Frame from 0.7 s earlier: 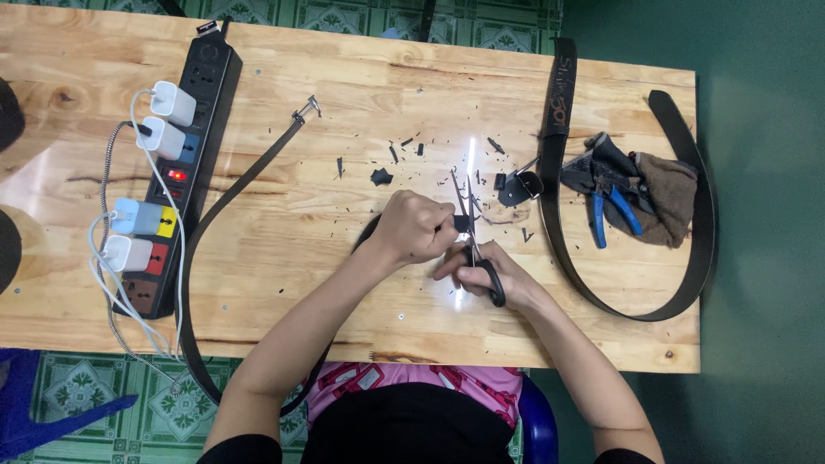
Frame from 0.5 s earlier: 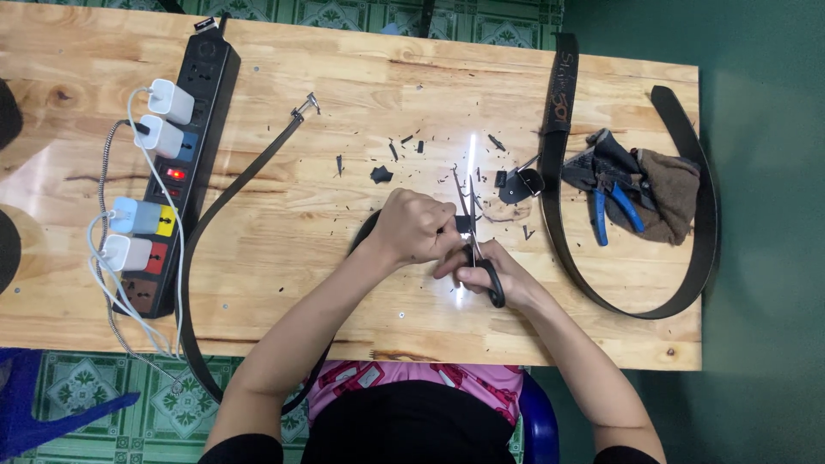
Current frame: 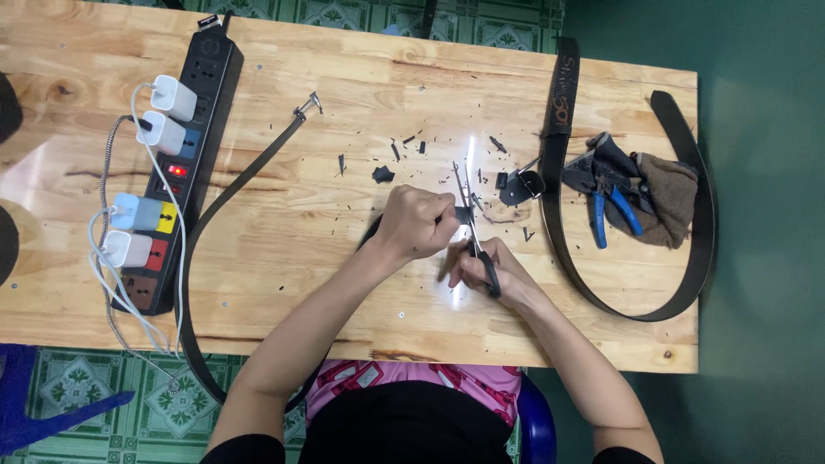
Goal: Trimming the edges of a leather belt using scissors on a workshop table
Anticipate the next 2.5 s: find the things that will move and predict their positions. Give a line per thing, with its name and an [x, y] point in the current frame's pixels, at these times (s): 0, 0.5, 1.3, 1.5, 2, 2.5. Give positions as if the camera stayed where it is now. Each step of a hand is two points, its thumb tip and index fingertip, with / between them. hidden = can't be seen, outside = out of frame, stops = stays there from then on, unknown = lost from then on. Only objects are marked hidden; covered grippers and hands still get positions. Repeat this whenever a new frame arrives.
black-handled scissors: [473, 237] [490, 221] [489, 211] stops
left hand: [450, 206]/[435, 227] [446, 200]/[443, 206] [437, 169]/[446, 151] [437, 169]/[442, 157] [453, 178]/[466, 179] [458, 189]/[466, 182]
right hand: [456, 260]/[445, 282] [461, 246]/[461, 258] [490, 227]/[501, 232] [471, 231]/[494, 232] [472, 227]/[496, 229] [461, 240]/[503, 233]

